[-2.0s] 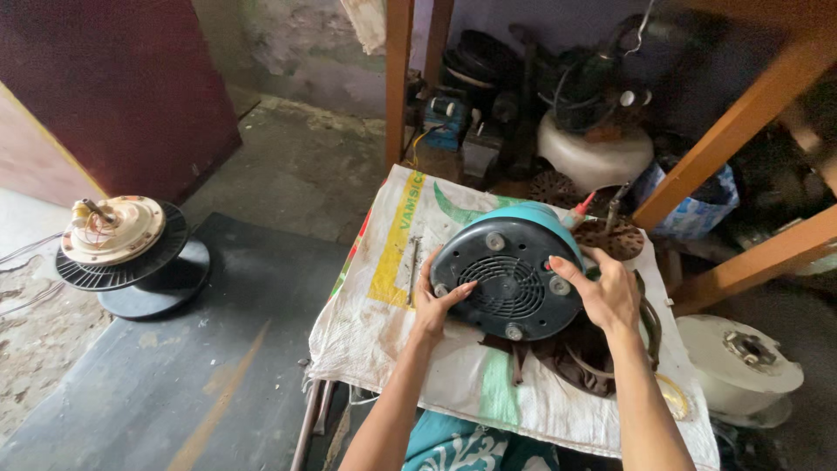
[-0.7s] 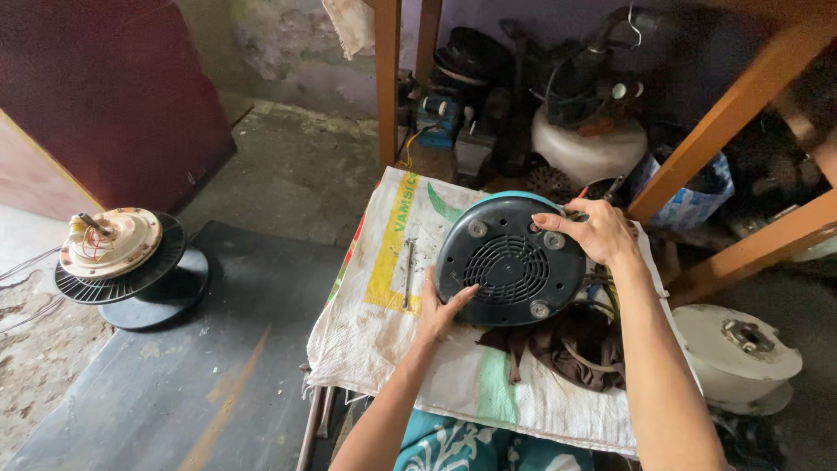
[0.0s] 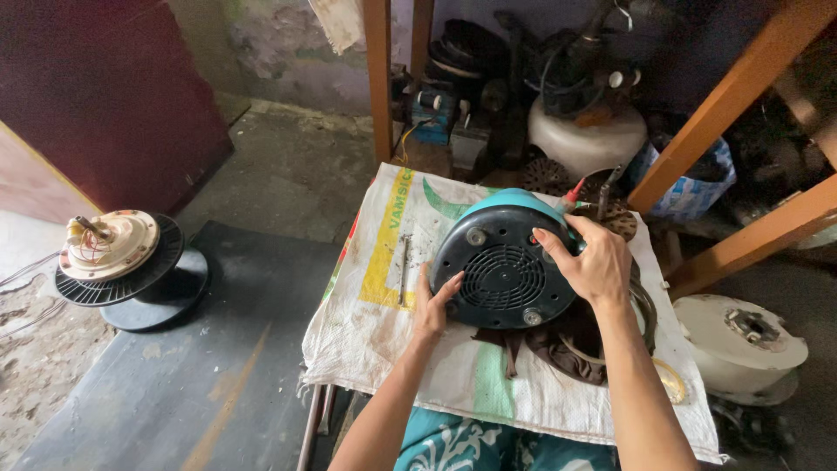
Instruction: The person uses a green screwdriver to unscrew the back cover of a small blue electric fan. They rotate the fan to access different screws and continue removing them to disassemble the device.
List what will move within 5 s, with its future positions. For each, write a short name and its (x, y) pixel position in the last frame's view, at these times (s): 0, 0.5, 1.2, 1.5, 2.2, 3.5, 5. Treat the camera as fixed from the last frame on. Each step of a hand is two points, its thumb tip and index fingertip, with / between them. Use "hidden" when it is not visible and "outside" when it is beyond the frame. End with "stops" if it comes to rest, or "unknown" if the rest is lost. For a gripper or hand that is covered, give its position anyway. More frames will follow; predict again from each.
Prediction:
green-handled screwdriver: (578, 242) (581, 240) (573, 228) (570, 226) (563, 220) (602, 274) (594, 233)
left hand: (454, 277)/(432, 259) (456, 280)/(434, 260) (455, 276)/(434, 258) (448, 274)/(427, 261) (453, 277)/(431, 261) (456, 276)/(437, 258) (452, 296)/(453, 258)
right hand: (533, 233)/(560, 217) (533, 249)/(570, 222) (530, 244)/(556, 227) (518, 229)/(546, 202) (527, 249)/(560, 212) (559, 258)/(590, 231) (555, 249)/(563, 206)

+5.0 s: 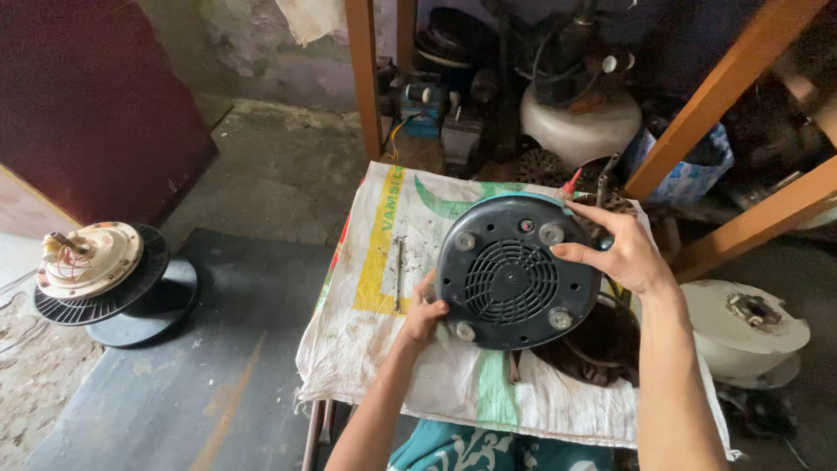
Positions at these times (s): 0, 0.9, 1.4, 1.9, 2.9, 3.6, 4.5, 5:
teal appliance with black vented base: (518, 272) (513, 252) (525, 263) (530, 264) (537, 259) (535, 248) (540, 245) (539, 241)
green-handled screwdriver: (600, 237) (570, 182) (595, 209) (604, 216) (607, 198) hidden hidden hidden
left hand: (450, 305)/(449, 263) (464, 317)/(466, 269) (467, 333)/(470, 257) (466, 328)/(469, 254) (467, 309)/(464, 259) (462, 297)/(462, 255) (469, 296)/(465, 257) (437, 230)/(428, 199)
right hand: (559, 256)/(565, 207) (530, 197)/(541, 175) (553, 226)/(560, 192) (562, 230)/(568, 196) (568, 211)/(568, 189) (566, 192)/(568, 182) (569, 189)/(569, 178) (570, 186)/(568, 174)

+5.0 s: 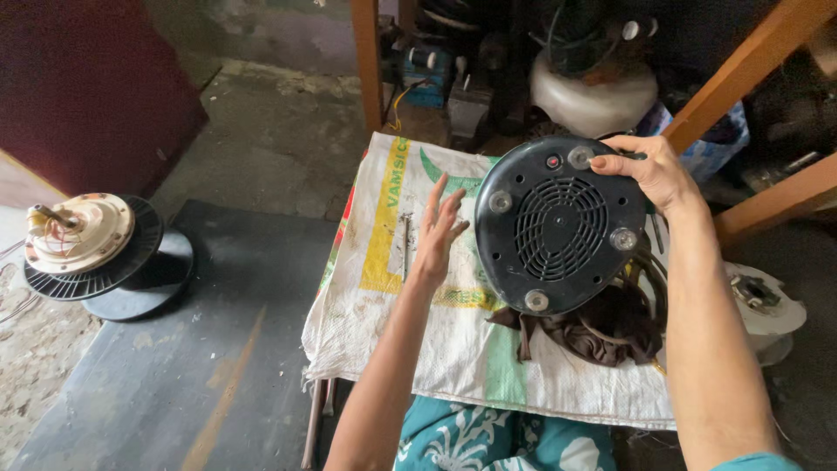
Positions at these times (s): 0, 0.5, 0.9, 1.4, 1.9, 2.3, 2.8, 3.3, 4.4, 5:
teal appliance with black vented base: (558, 225) (573, 216) (572, 221) (574, 214) (576, 215) (577, 213) (578, 211) (580, 211) (584, 205) (586, 206)
green-handled screwdriver: hidden hidden (729, 181) (624, 239) (617, 244) (622, 247) (624, 250) (609, 251) (608, 271) (603, 295)
left hand: (452, 210)/(441, 177) (558, 162)/(541, 130) (553, 162)/(543, 131) (562, 158)/(543, 130) (567, 157)/(544, 130) (563, 157)/(546, 128) (562, 154)/(542, 128) (563, 155)/(544, 127) (564, 149)/(539, 126) (571, 144)/(541, 122)
right hand: (597, 168)/(593, 154) (612, 156)/(611, 147) (692, 136)/(712, 139) (745, 201)/(637, 209) (720, 210)/(618, 211) (720, 221)/(637, 220) (724, 225)/(630, 229) (679, 228)/(595, 234) (682, 270)/(593, 272) (669, 303)/(580, 294)

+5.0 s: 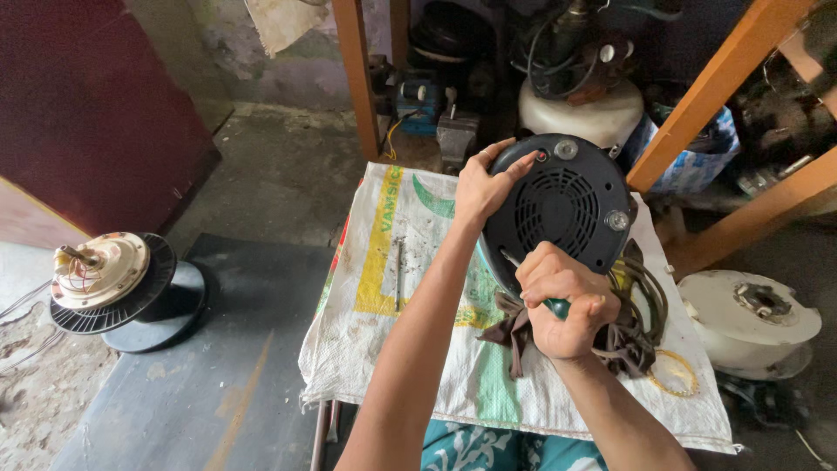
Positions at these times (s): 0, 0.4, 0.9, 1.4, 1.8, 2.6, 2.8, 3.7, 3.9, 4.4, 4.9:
green-handled screwdriver: (547, 296) (559, 260) (556, 258) (533, 243) (544, 259) (557, 248) (560, 250) (553, 248) (554, 249) (546, 245) (545, 270)
left hand: (533, 160)/(508, 141) (544, 164)/(524, 136) (547, 163)/(532, 134) (542, 164)/(530, 134) (543, 162)/(530, 134) (545, 168)/(533, 139) stops
right hand: (597, 299)/(532, 297) (625, 235)/(555, 256) (616, 235)/(549, 260) (576, 209)/(521, 244) (588, 237)/(531, 262) (576, 258)/(550, 264) (579, 251)/(564, 264) (574, 227)/(551, 241) (562, 241)/(548, 258) (533, 217)/(531, 213) (523, 261)/(522, 268)

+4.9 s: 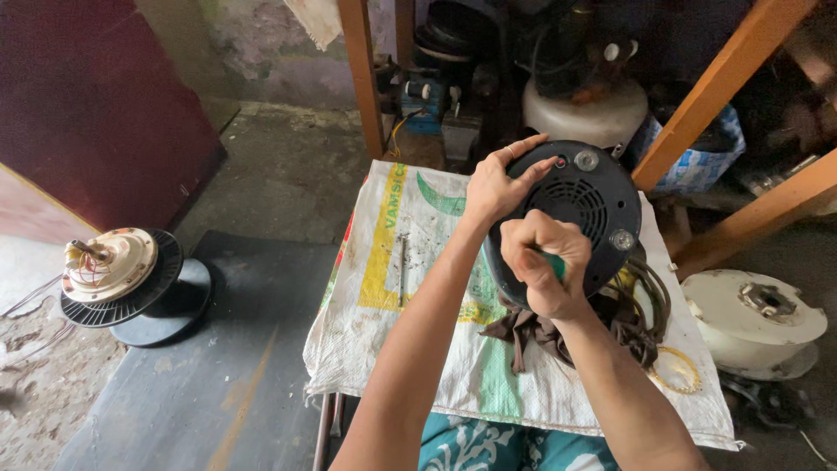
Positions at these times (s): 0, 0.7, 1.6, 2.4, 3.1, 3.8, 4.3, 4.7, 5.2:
teal appliance with black vented base: (562, 224) (564, 227) (564, 220) (557, 237) (522, 253) (492, 259) (492, 256) (494, 247) (493, 248)
green-handled screwdriver: (548, 263) hidden (562, 228) (531, 281) (702, 253) hidden hidden hidden (570, 267)
left hand: (553, 166)/(540, 136) (555, 166)/(544, 137) (556, 158)/(539, 133) (553, 180)/(546, 147) (521, 202)/(524, 165) (464, 220)/(431, 218) (462, 252)/(436, 234) (460, 248)/(433, 236) (465, 252)/(431, 238)
right hand: (527, 254)/(526, 262) (554, 226)/(545, 244) (537, 204)/(539, 213) (504, 284)/(516, 278) (644, 217)/(676, 213) (568, 224)/(569, 226) (571, 232)/(559, 211) (570, 256)/(562, 208) (531, 278)/(567, 220)

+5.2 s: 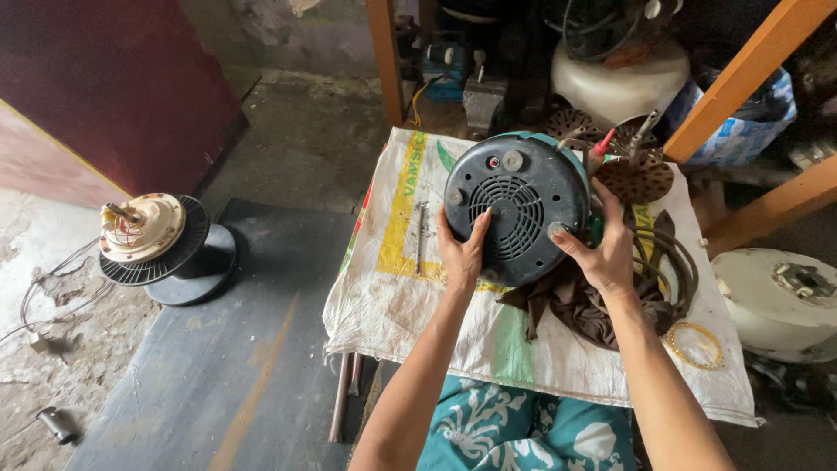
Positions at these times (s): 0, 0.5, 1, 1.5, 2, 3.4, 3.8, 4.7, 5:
teal appliance with black vented base: (515, 209) (537, 215) stops
green-handled screwdriver: (595, 229) (624, 205) (621, 193) (619, 196) (615, 191) (616, 186) (616, 188) (622, 191) (630, 192)
left hand: (486, 214)/(452, 200) (507, 226)/(466, 198) (435, 279)/(419, 268) (419, 277)/(418, 272) (418, 271)/(419, 268) (576, 214)/(577, 207) (577, 209)/(575, 205) (570, 176)/(560, 131) (610, 172)/(590, 138)
right hand: (554, 239)/(595, 181) (567, 210)/(617, 157) (562, 204)/(600, 171) (569, 194)/(598, 169) (581, 181)/(593, 170) (580, 178)/(591, 168) (581, 179)/(593, 174) (585, 183)/(599, 168) (601, 184)/(621, 160)

